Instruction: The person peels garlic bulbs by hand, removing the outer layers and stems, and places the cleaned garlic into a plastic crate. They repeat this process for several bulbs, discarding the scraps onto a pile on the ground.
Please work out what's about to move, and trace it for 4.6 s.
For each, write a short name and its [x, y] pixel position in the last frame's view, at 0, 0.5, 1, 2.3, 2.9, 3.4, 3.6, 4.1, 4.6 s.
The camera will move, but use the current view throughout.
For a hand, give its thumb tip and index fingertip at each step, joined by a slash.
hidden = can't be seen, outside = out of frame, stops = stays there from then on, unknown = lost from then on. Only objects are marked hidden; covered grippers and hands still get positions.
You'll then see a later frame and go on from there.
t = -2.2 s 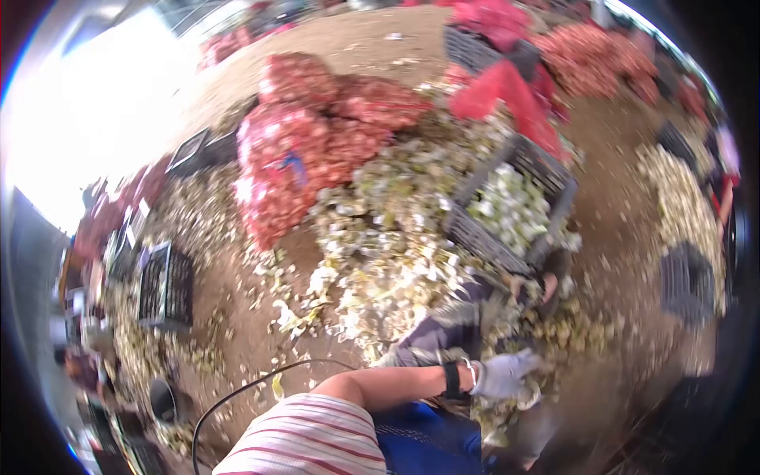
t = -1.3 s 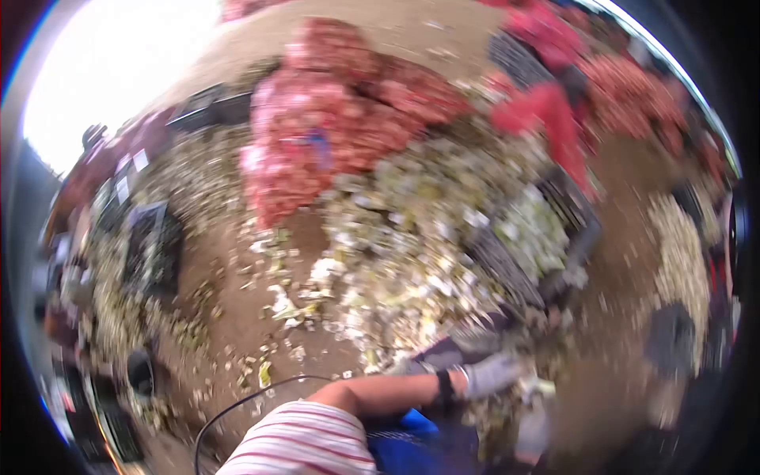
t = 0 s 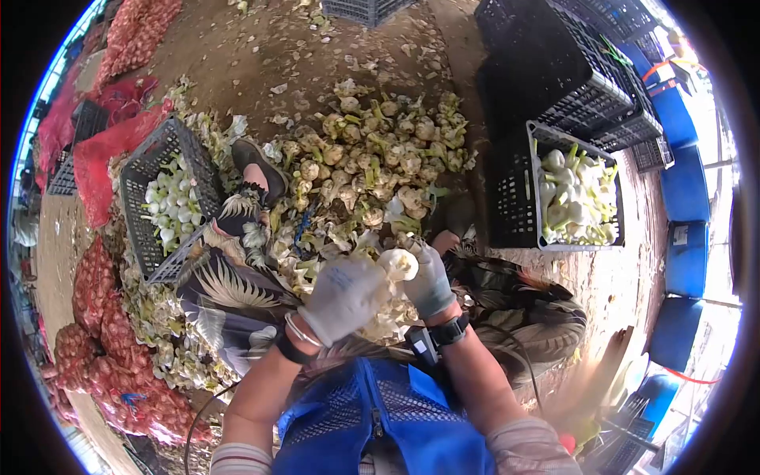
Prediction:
garlic bulb with stem: [398, 265] [388, 273] [486, 226] hidden hidden hidden hidden hidden hidden
garlic bulb with green stem: hidden hidden hidden hidden [322, 242] [327, 259] [328, 262] [348, 306] [350, 276]
left hand: [380, 286]/[371, 281] [389, 304]/[372, 298] [307, 292]/[312, 283] [337, 263]/[335, 256] [328, 248]/[310, 233] [335, 272]/[317, 241] [338, 278]/[325, 246] [335, 278]/[361, 298] [338, 269]/[348, 254]
right hand: [399, 249]/[385, 248] [389, 256]/[385, 247] [503, 225]/[487, 213] [338, 231]/[324, 226] [353, 237]/[347, 213] [339, 246]/[339, 239] [349, 257]/[348, 248] [367, 256]/[356, 241] [372, 259]/[369, 244]

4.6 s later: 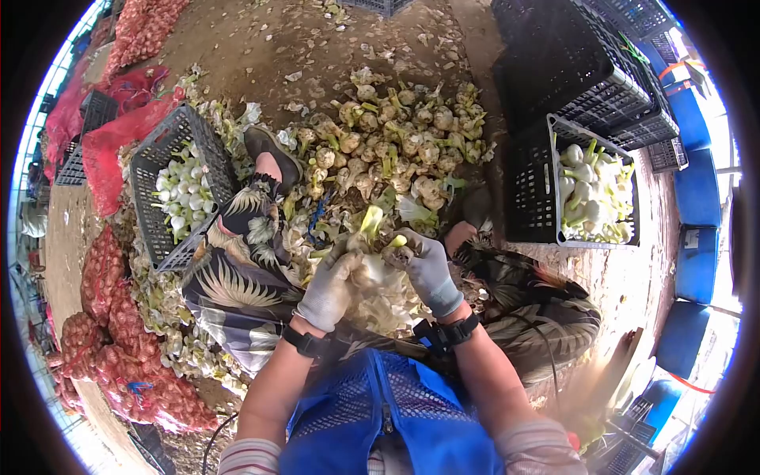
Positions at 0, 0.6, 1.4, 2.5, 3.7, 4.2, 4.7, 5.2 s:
garlic bulb with green stem: [366, 266] [374, 261] [365, 258] [381, 299] [391, 262] [410, 242] [391, 254] [417, 250]
left hand: [354, 259]/[364, 243] [393, 276]/[378, 238] [376, 262]/[372, 247] [368, 259]/[396, 274] [396, 274]/[392, 258] [391, 299]/[387, 293] [380, 276]/[384, 272] [387, 275]/[397, 272]
right hand: [390, 249]/[387, 234] [394, 245]/[390, 235] [391, 258]/[383, 240] [385, 266]/[374, 247] [418, 244]/[404, 258] [438, 232]/[427, 235] [410, 250]/[408, 248] [446, 233]/[420, 237]

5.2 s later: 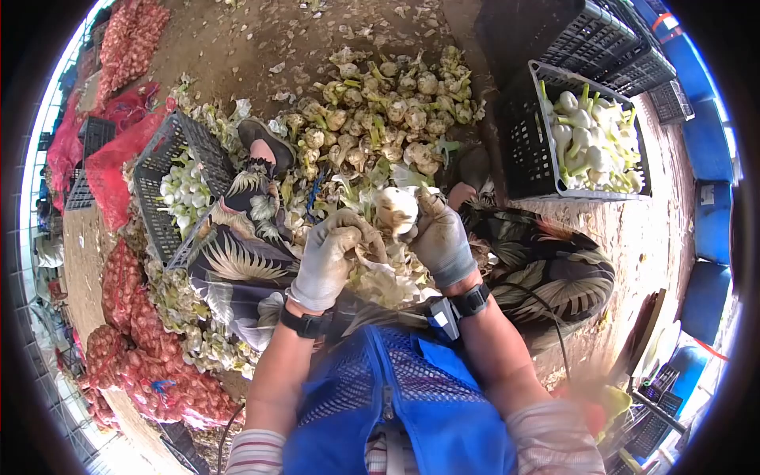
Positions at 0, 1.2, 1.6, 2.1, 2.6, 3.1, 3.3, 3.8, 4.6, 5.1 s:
garlic bulb with green stem: [397, 208] [381, 232] [443, 196] hidden hidden hidden hidden hidden hidden hidden
large garlic bulb with stem: [420, 157] [420, 157] [420, 157] [420, 157] [408, 151] [339, 216] [331, 223] [330, 229] [355, 218] [344, 217]
left hand: [362, 234]/[373, 230] [370, 246]/[358, 232] [373, 242]/[365, 228] [364, 244]/[361, 243] [338, 206]/[341, 213] [344, 227]/[330, 195] [338, 236]/[325, 203] [315, 220]/[332, 209] [339, 238]/[342, 232] [342, 229]/[350, 211]
right hand: [425, 187]/[397, 194] [394, 206]/[388, 202] [444, 195]/[440, 176] [385, 206]/[383, 208] [407, 159]/[410, 142] [363, 198]/[360, 201] [348, 209]/[348, 204] [360, 231]/[344, 210] [390, 208]/[384, 194] [360, 237]/[349, 219]

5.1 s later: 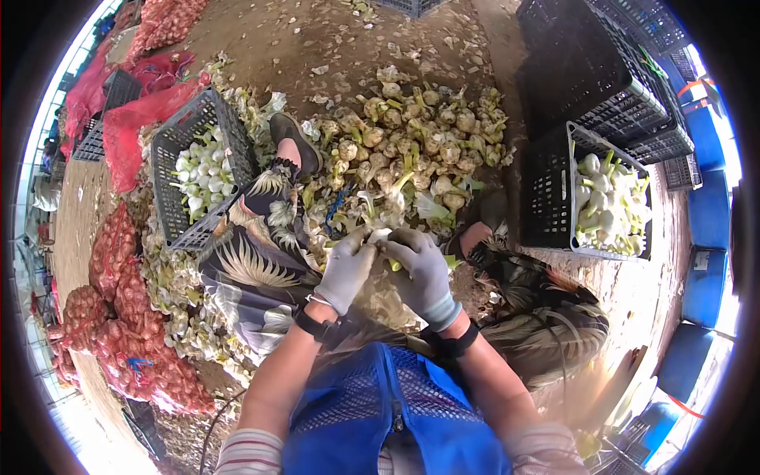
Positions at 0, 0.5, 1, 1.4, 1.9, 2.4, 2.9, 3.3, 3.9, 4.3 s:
large garlic bulb with stem: [380, 240] [388, 250] [393, 242] [414, 237] [417, 239] hidden hidden hidden hidden hidden
garlic bulb with long green stem: [454, 202] [454, 202] [454, 202] [454, 202] [454, 202] [454, 202] [395, 217] [365, 235] [369, 248] [370, 288]
left hand: [375, 250]/[385, 234] [369, 263]/[367, 251] [377, 241]/[369, 249] [388, 262]/[376, 241] [397, 276]/[385, 275] [393, 255]/[381, 253] [380, 231]/[364, 211] [376, 249]/[359, 225] [360, 246]/[367, 233] [354, 245]/[384, 269]
right hand: [394, 262]/[389, 244] [407, 252]/[405, 238] [404, 252]/[405, 237] [438, 235]/[434, 224] [447, 221]/[438, 229] [496, 196]/[491, 197] [408, 224]/[408, 210] [404, 227]/[402, 232] [394, 247]/[384, 239] [388, 257]/[375, 239]

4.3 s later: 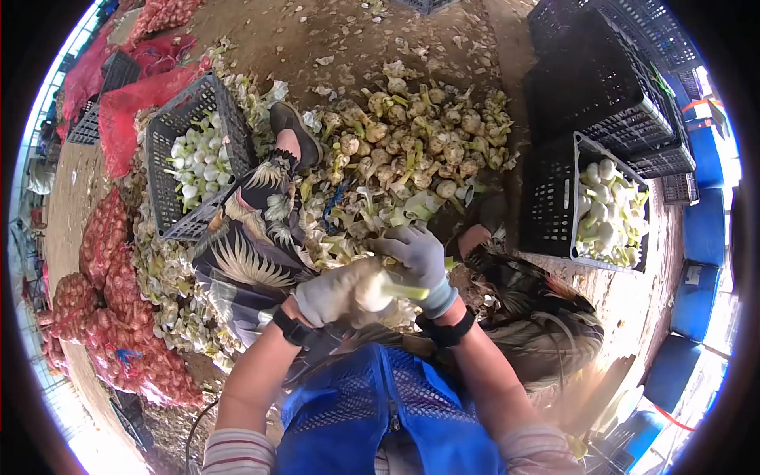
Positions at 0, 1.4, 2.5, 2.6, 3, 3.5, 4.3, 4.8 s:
garlic bulb with pale stem: [446, 189] hidden [327, 239] [342, 239] [335, 256] [353, 296] [400, 242] hidden
left hand: [358, 245]/[387, 271] [386, 264]/[377, 262] [314, 277]/[296, 258] [326, 274]/[301, 252] [343, 270]/[330, 247] [350, 285]/[363, 284] [357, 289]/[343, 275] [355, 273]/[350, 269]
right hand: [391, 258]/[380, 240] [513, 199]/[509, 190] [364, 227]/[363, 219] [353, 231]/[352, 231] [361, 248]/[357, 247] [383, 249]/[369, 232] [428, 228]/[419, 233] [584, 232]/[573, 213]

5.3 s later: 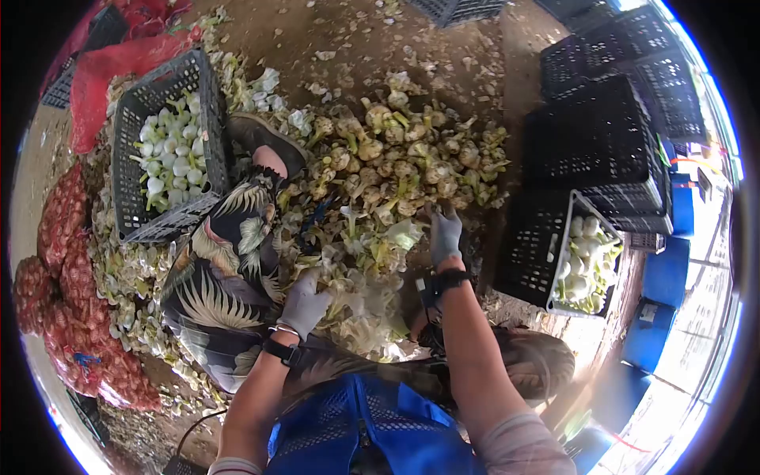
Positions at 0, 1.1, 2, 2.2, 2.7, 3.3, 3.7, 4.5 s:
garlic bulb with thick stem: hidden [345, 299] [349, 298] [349, 294] [359, 334] [350, 314] [374, 323] [379, 306]
left hand: [334, 285]/[331, 273] [353, 312]/[349, 285] [360, 303]/[352, 280] [356, 301]/[351, 280] [351, 304]/[374, 320] [337, 288]/[362, 284] [355, 306]/[360, 303] [390, 342]/[372, 330]
right hand: [430, 207]/[435, 199] [379, 299]/[368, 290] [382, 300]/[376, 276] [385, 302]/[379, 272] [375, 310]/[374, 292] [410, 304]/[403, 278] [402, 313]/[393, 308] [410, 305]/[405, 292]

